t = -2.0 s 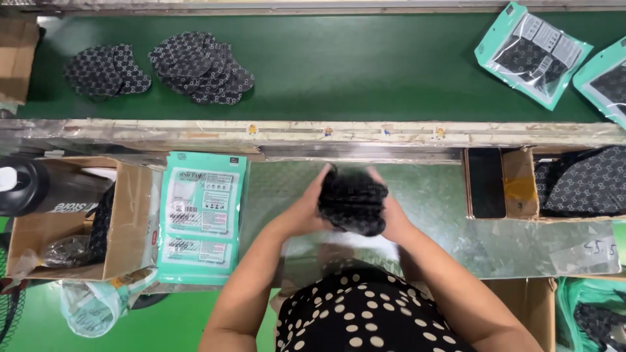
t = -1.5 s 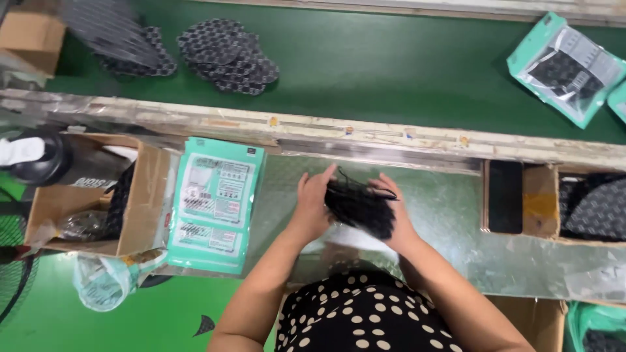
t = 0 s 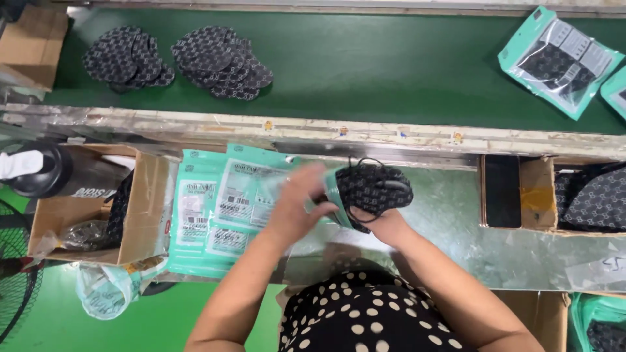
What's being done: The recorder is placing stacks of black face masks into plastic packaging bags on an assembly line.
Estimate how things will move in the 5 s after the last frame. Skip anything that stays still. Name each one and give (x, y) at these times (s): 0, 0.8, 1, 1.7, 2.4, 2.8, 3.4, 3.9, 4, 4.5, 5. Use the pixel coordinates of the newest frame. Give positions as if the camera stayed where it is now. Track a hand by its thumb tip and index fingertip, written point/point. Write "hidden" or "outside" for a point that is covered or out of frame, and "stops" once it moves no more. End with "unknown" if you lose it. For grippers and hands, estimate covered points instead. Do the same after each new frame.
stack of black patterned masks: (372, 191) (335, 215) (341, 230) (365, 171) (597, 86) stops
teal plastic packaging bag: (318, 196) (339, 209) (345, 225) (366, 174) (484, 77) stops
stack of black patterned masks: (221, 63) (221, 63) (221, 63) (221, 63) (368, 181) (371, 194) (361, 221) (356, 225) (354, 226) (365, 208) (357, 193)
single black patterned mask: hidden hidden hidden hidden hidden hidden hidden (117, 196) (131, 195) (94, 206) (332, 201)
left hand: (331, 207)/(326, 184) (338, 189)/(332, 184) (349, 204)/(343, 201) (304, 146)/(293, 129) (351, 219)/(369, 195) (350, 220)/(341, 168) (286, 201)/(279, 180) (103, 213)/(87, 213) (121, 214)/(116, 220) (72, 230)/(70, 230) (289, 209)/(293, 188)
right hand: (353, 215)/(350, 205) (360, 211)/(362, 203) (353, 209)/(350, 203) (398, 187)/(396, 188) (372, 195)/(378, 161) (363, 229)/(373, 184) (365, 217)/(358, 198) (360, 216)/(353, 194) (359, 217)/(352, 194) (363, 214)/(369, 195) (358, 222)/(358, 195)

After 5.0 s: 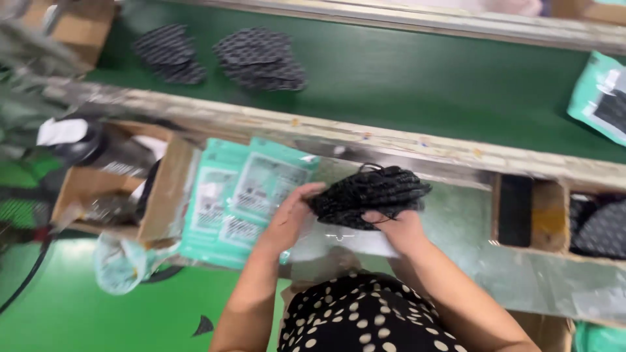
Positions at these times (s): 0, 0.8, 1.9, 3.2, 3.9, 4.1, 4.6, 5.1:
stack of black patterned masks: (374, 196) (379, 221) (410, 185) (359, 211) (339, 220) (348, 225) (351, 242) (355, 260)
teal plastic packaging bag: (269, 184) (277, 195) (321, 174) (340, 236) (336, 224) (346, 217) (375, 198) (358, 251)
left hand: (307, 204)/(312, 185) (295, 163)/(289, 153) (336, 212)/(342, 208) (340, 202)/(338, 198) (314, 224)/(307, 215) (318, 224)/(311, 222) (332, 238)/(328, 240) (349, 253)/(341, 250)
right hand: (370, 226)/(372, 200) (384, 224)/(378, 205) (395, 207)/(393, 200) (390, 222)/(395, 224) (371, 192)/(360, 184) (370, 185)/(363, 174) (392, 172)/(385, 162) (390, 231)/(387, 219)

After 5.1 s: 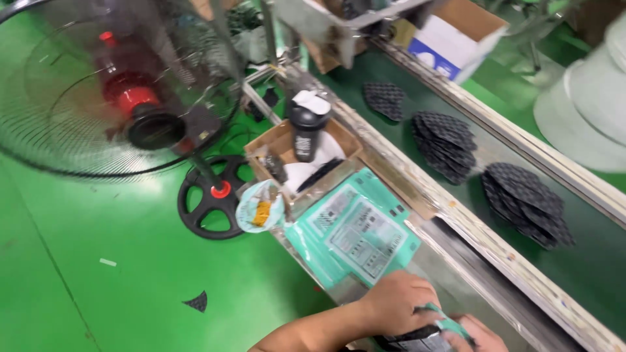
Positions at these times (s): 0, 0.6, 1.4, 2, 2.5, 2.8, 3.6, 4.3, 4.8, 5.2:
stack of black patterned masks: (411, 337) (517, 293) outside stops
teal plastic packaging bag: (423, 332) (519, 304) outside stops
stack of black patterned masks: (525, 203) (525, 203) (557, 323) (488, 318) (491, 329) (479, 328) (551, 328) (552, 310) (611, 320) (573, 304)
teal plastic packaging bag: (370, 240) (370, 240) (370, 240) (370, 240) (381, 237) (390, 255) (556, 299) (540, 307) (603, 320) (575, 314)
left hand: (441, 323)/(431, 315) (462, 241)/(469, 215) (484, 326)/(527, 294) (425, 309)/(447, 288) (368, 254)/(386, 256) (382, 261)/(382, 255) (457, 303)/(463, 271) (451, 273)/(442, 272) (462, 308)/(463, 302) (454, 243)/(455, 228)
right hand: (444, 341)/(447, 328) (535, 348)/(527, 340) (484, 336)/(509, 317) (436, 331)/(471, 309) (450, 344)/(457, 316) (446, 340)/(452, 315) (445, 328)/(449, 314) (449, 335)/(450, 317) (458, 321)/(456, 315) (511, 340)/(504, 337)

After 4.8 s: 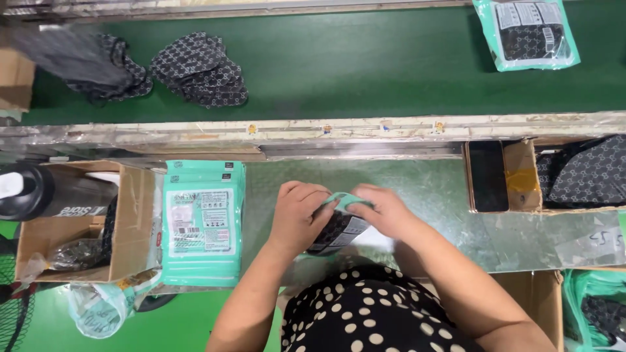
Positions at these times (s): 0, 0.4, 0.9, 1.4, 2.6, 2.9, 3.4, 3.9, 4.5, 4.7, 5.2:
stack of black patterned masks: (333, 229) (370, 158) (506, 81) stops
teal plastic packaging bag: (337, 223) (378, 164) (545, 62) stops
stack of black patterned masks: (200, 69) (200, 69) (248, 73) (347, 196) (353, 208) (356, 196) (334, 206) (348, 214) (348, 221) (349, 213) (365, 198)
teal plastic packaging bag: (203, 217) (203, 217) (203, 217) (203, 217) (203, 217) (203, 217) (203, 217) (203, 217) (195, 229) (244, 203) (305, 203)
single black patterned mask: hidden hidden hidden hidden (105, 221) (78, 222) (319, 209) hidden hidden hidden hidden
left hand: (335, 208)/(332, 203) (293, 156)/(283, 142) (259, 103)/(256, 94) (345, 236)/(318, 176) (96, 242)/(99, 245) (53, 252)/(54, 254) (286, 220)/(291, 207) (280, 209)/(288, 195) (211, 196)/(198, 197) (273, 209)/(271, 200) (316, 208)/(295, 181)
right hand: (348, 211)/(344, 207) (399, 175)/(396, 176) (386, 199)/(389, 182) (345, 232)/(343, 188) (355, 222)/(355, 212) (359, 215)/(358, 207) (350, 232)/(346, 205) (355, 225)/(348, 214) (356, 224)/(364, 182) (343, 237)/(335, 205) (342, 218)/(339, 204)

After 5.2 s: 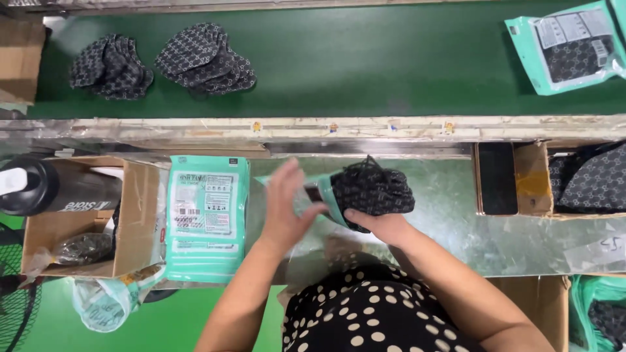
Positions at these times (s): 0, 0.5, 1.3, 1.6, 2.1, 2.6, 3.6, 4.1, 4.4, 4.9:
stack of black patterned masks: (372, 194) (345, 245) (334, 229) (379, 144) (562, 72) stops
teal plastic packaging bag: (311, 198) (334, 244) (336, 224) (383, 141) (548, 62) stops
stack of black patterned masks: (205, 60) (205, 60) (205, 60) (205, 60) (292, 91) (368, 191) (370, 209) (365, 187) (359, 212) (357, 199)
teal plastic packaging bag: (207, 205) (207, 205) (207, 205) (207, 205) (207, 205) (207, 205) (206, 213) (291, 193) (288, 186) (292, 198)
left hand: (322, 203)/(301, 176) (357, 217)/(353, 211) (332, 205)/(329, 201) (271, 142)/(256, 122) (288, 114)/(288, 95) (360, 249)/(343, 173) (223, 174)/(212, 173) (317, 228)/(323, 222) (319, 219)/(320, 213) (328, 230)/(336, 223)
right hand: (348, 214)/(345, 200) (341, 243)/(342, 235) (351, 215)/(355, 210) (418, 167)/(408, 164) (387, 200)/(402, 172) (358, 230)/(402, 171) (379, 216)/(378, 198) (357, 207)/(357, 197) (352, 211)/(358, 185) (347, 219)/(339, 207)

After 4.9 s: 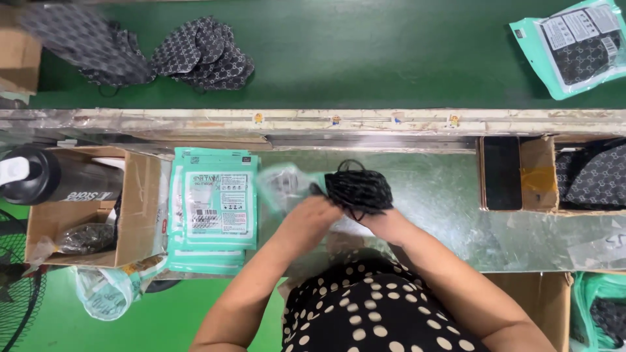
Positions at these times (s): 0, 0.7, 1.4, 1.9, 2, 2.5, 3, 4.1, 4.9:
stack of black patterned masks: (358, 190) (335, 226) (334, 225) (336, 225) (335, 229) (337, 198) (547, 73) hidden hidden
teal plastic packaging bag: (291, 188) (318, 222) (338, 221) (338, 220) (337, 222) (344, 198) (536, 60) hidden hidden
stack of black patterned masks: (202, 55) (202, 55) (202, 55) (202, 55) (202, 55) (202, 55) (195, 50) (362, 214) (357, 198)
teal plastic packaging bag: (217, 200) (217, 200) (217, 200) (217, 200) (217, 200) (217, 200) (217, 200) (217, 200) (261, 178)
left hand: (329, 221)/(336, 214) (336, 199)/(341, 198) (340, 202)/(339, 195) (340, 203)/(337, 197) (339, 206)/(338, 200) (316, 175)/(312, 163) (224, 81)/(212, 58) (317, 202)/(329, 181) (293, 199)/(296, 185)
right hand: (348, 210)/(340, 198) (340, 239)/(339, 231) (349, 207)/(345, 199) (348, 200)/(347, 198) (351, 203)/(348, 199) (380, 189)/(379, 187) (408, 180)/(407, 174) (364, 211)/(359, 187) (347, 224)/(340, 192)

